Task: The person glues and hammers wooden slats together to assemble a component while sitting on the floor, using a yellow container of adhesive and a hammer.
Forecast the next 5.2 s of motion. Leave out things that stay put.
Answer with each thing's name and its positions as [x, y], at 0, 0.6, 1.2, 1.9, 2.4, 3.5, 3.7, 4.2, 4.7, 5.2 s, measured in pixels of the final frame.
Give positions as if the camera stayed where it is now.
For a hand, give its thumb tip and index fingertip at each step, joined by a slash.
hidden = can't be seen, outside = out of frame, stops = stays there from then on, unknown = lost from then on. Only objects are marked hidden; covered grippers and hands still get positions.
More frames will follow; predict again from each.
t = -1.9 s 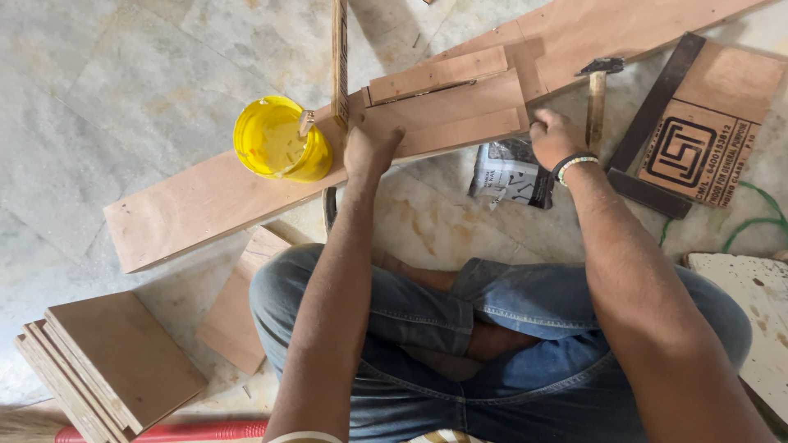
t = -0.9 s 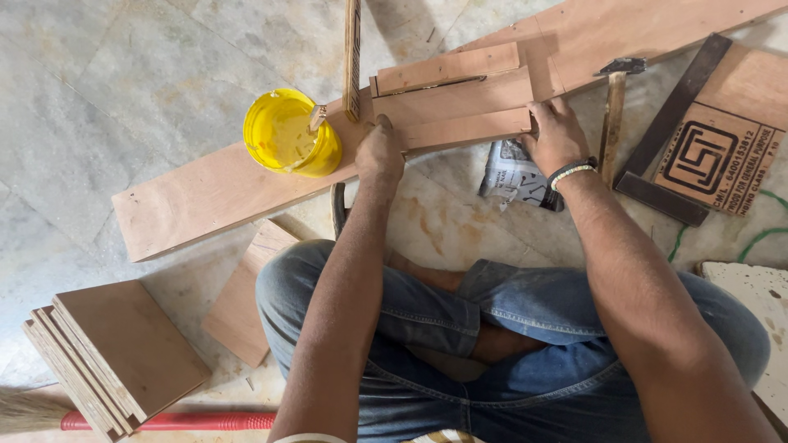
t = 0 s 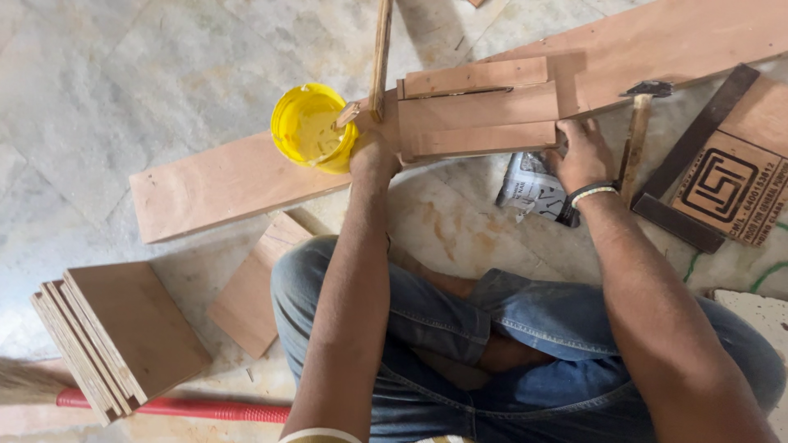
plywood strip with black print: [380, 57] [380, 57] [380, 57] [380, 57] [375, 45] [392, 71] [391, 73] [392, 80] [397, 94] [399, 96]
left hand: [397, 163]/[384, 145] [404, 141]/[408, 129] [407, 152]/[409, 132] [377, 142]/[369, 134] [377, 99]/[370, 101] [399, 160]/[389, 155] [407, 166]/[392, 158] [403, 112]/[391, 121] [407, 118]/[401, 126] [409, 119]/[401, 128]
right hand: [549, 153]/[561, 123] [545, 151]/[553, 114] [546, 151]/[555, 116] [534, 166]/[569, 105] [531, 173]/[561, 113] [532, 178]/[563, 122] [532, 176]/[561, 121] [535, 173]/[567, 125] [541, 155]/[547, 122] [542, 155]/[544, 124]

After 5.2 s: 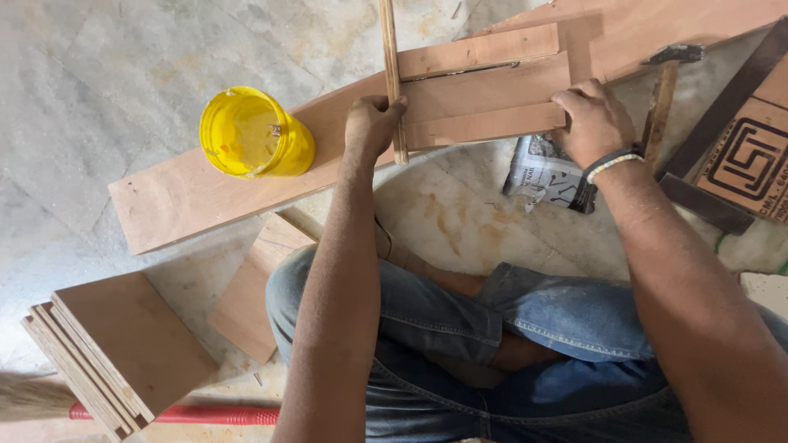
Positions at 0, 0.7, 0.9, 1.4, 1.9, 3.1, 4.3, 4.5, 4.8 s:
plywood strip with black print: [393, 74] [394, 74] [395, 72] [401, 63] [397, 56] [398, 72] [396, 75] stops
left hand: [405, 100]/[397, 109] [411, 94]/[403, 111] [414, 93]/[405, 110] [428, 82]/[409, 89] [429, 85]/[418, 97] [416, 99]/[402, 119] [426, 109]/[406, 115] stops
right hand: [552, 132]/[554, 98] [444, 142]/[433, 118] [444, 138]/[430, 115] [439, 142]/[431, 116] [443, 143]/[435, 113] stops

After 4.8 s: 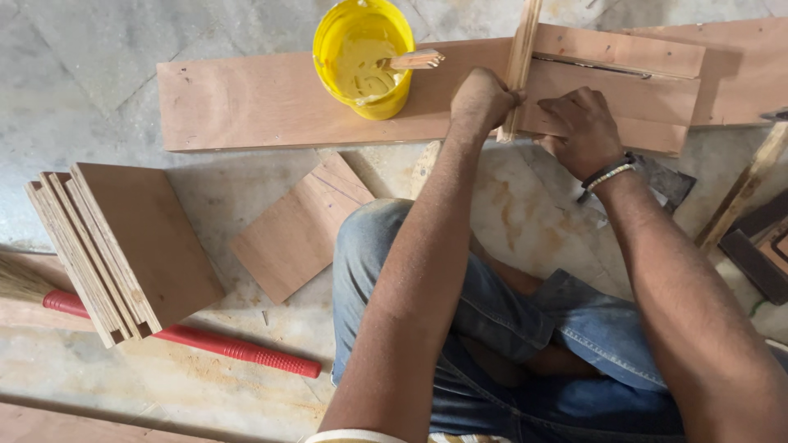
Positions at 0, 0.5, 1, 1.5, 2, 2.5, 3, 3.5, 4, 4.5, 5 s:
plywood strip with black print: [521, 57] [522, 54] [530, 34] [532, 39] [531, 40] [530, 35] [527, 34] outside outside outside outside
hammer with wooden handle: [747, 178] [747, 178] [747, 178] [747, 178] [747, 178] [747, 178] [747, 178] [747, 178] [747, 178] [747, 178] [782, 190]
narrow plain wooden slat: [606, 129] [625, 130] [616, 132] [620, 132] [614, 132] [611, 134] [601, 137] [637, 133] stops
left hand: [527, 96]/[504, 106] [518, 96]/[502, 104] [517, 96]/[504, 105] [518, 98]/[506, 106] [518, 96]/[504, 105] [515, 97]/[500, 104] [514, 101]/[495, 113] [529, 51]/[519, 58] [622, 226]/[614, 222] [616, 219]/[616, 218] [631, 218]/[621, 202]
right hand: [541, 142]/[543, 106] [548, 138]/[546, 105] [652, 165]/[671, 114] [670, 158]/[683, 126] [662, 159]/[677, 127] [665, 158]/[676, 127] [674, 154]/[668, 132] [697, 138]/[745, 101] outside [733, 175]/[779, 176] [754, 178]/[750, 181]

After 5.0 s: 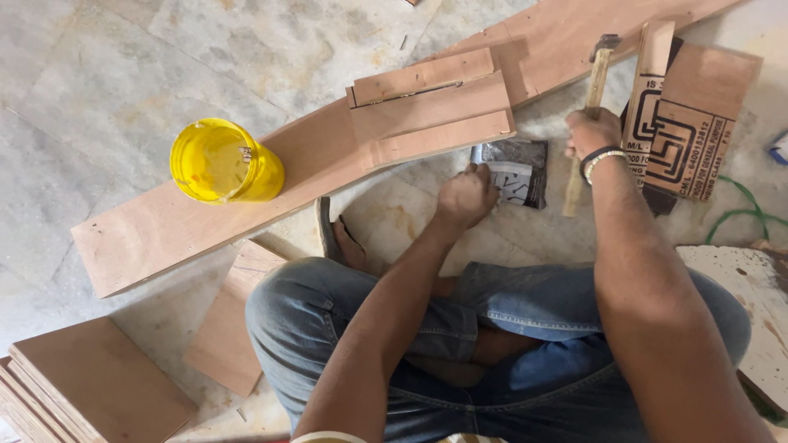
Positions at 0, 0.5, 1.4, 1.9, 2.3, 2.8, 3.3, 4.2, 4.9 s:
hammer with wooden handle: [589, 118] [534, 113] [529, 96] [458, 183] [386, 254] [376, 231] [379, 213] [371, 227] [158, 266]
small dark nail: hidden [466, 145] [470, 129] [383, 128] [386, 139] [385, 135] stops
left hand: [495, 188]/[483, 178] [481, 163]/[474, 162] [465, 136]/[467, 129] [385, 131]/[382, 125] [386, 141]/[383, 136] [387, 139]/[382, 132] [388, 139]/[382, 135] [375, 156]/[369, 132] [373, 157]/[370, 134]
right hand: [569, 117]/[570, 119] [524, 113]/[522, 115] [529, 96]/[529, 95] [524, 133]/[503, 147] [459, 195]/[455, 187] [445, 203]/[449, 166] [445, 199]/[449, 161] [436, 199]/[442, 166] [421, 185]/[424, 168]

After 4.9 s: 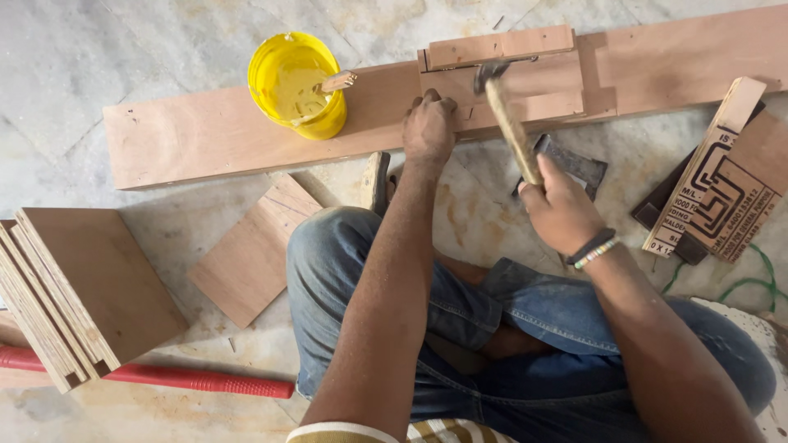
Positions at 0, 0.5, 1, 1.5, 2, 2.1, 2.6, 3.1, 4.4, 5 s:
hammer with wooden handle: [518, 145] [527, 161] [530, 163] [538, 178] [532, 179] [532, 167] [518, 186] [519, 164] [677, 179] [670, 184]
left hand: [448, 135]/[454, 112] [445, 125]/[455, 107] [450, 131]/[455, 109] [475, 137]/[473, 106] [464, 143]/[461, 107] [461, 143]/[458, 109] [460, 135]/[450, 99] [460, 144]/[453, 106] [535, 212]/[544, 201] [540, 176]/[535, 165]
right hand: [516, 175]/[524, 160] [517, 184]/[527, 158] [530, 198]/[536, 191] [531, 204]/[533, 196] [524, 202]/[534, 192] [528, 194]/[535, 188] [513, 196]/[523, 177] [518, 198]/[518, 192] [656, 212]/[650, 188] [650, 207]/[645, 186]

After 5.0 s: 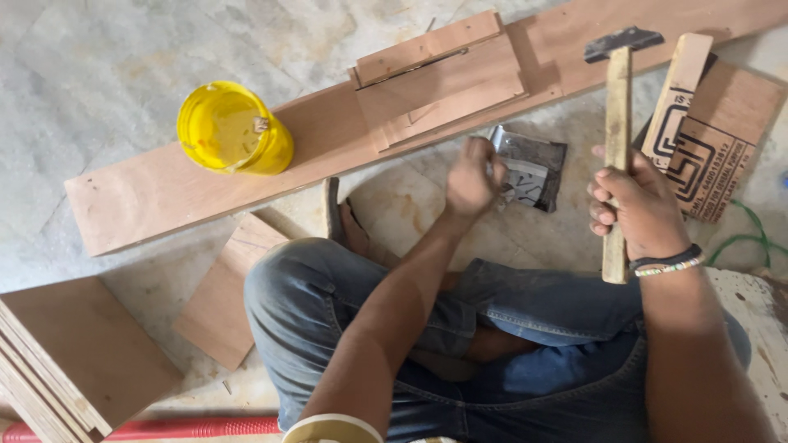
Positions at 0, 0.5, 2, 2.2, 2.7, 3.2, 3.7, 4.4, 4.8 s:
plywood strip with black print: [672, 113] [672, 113] [672, 113] [672, 113] [672, 113] [680, 97] [532, 16] [535, 34] [534, 34]
hammer with wooden handle: [617, 148] [579, 147] [521, 156] [579, 107] [599, 158] stops
small dark nail: [490, 167] [482, 82] hidden [492, 91] stops
left hand: [497, 157]/[490, 147] [484, 84]/[484, 75] [477, 114]/[471, 49] [477, 117]/[473, 67] [480, 115]/[477, 81] [481, 114]/[475, 79] [478, 114]/[474, 79] [474, 119]/[470, 83] [474, 120]/[469, 84]
right hand: [601, 175]/[595, 152] [563, 178]/[558, 156] [517, 177]/[534, 146] [562, 152]/[581, 132] [629, 151]/[665, 149] [620, 144]/[640, 146] [515, 62]/[512, 60] [507, 73]/[506, 76] [506, 74]/[502, 81]

